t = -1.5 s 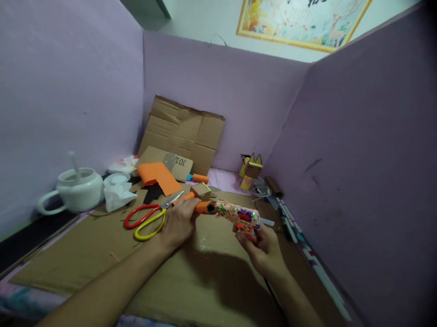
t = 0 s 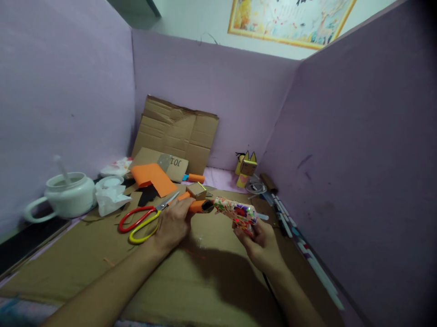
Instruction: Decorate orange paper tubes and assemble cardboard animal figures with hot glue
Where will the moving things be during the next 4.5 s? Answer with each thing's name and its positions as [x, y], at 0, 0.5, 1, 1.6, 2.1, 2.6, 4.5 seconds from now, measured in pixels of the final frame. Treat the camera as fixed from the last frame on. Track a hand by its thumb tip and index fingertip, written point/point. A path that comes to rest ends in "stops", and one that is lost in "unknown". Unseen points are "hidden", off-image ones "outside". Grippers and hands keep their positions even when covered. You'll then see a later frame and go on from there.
colorful patterned hot glue gun: [238, 213] [239, 213] [240, 213] [237, 213] [244, 203] [229, 203] [230, 201]
orange paper tube with purple dots: [198, 207] [198, 207] [198, 207] [198, 208] [200, 207] hidden [181, 179]
plain orange paper tube: [184, 196] [184, 196] [184, 196] [184, 196] [184, 196] [184, 196] [178, 208]
right hand: [234, 227]/[234, 229] [235, 228]/[235, 228] [235, 227]/[235, 227] [233, 229]/[232, 232] [239, 217]/[240, 213] [229, 202]/[232, 206] unknown

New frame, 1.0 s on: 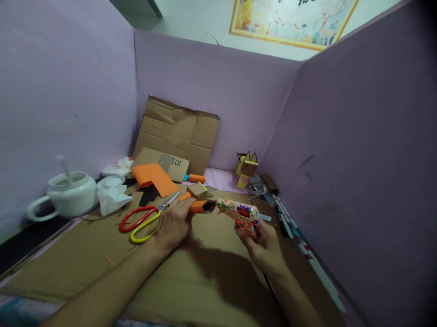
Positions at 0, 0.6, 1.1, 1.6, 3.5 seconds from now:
colorful patterned hot glue gun: [241, 213] [238, 214] [246, 203] [230, 203] [231, 202]
orange paper tube with purple dots: [199, 207] [199, 208] [201, 208] hidden [183, 179]
plain orange paper tube: [184, 196] [184, 196] [184, 196] [184, 196] [179, 209]
right hand: [236, 228]/[236, 228] [234, 229]/[234, 232] [241, 217]/[241, 214] [230, 202]/[233, 206] unknown

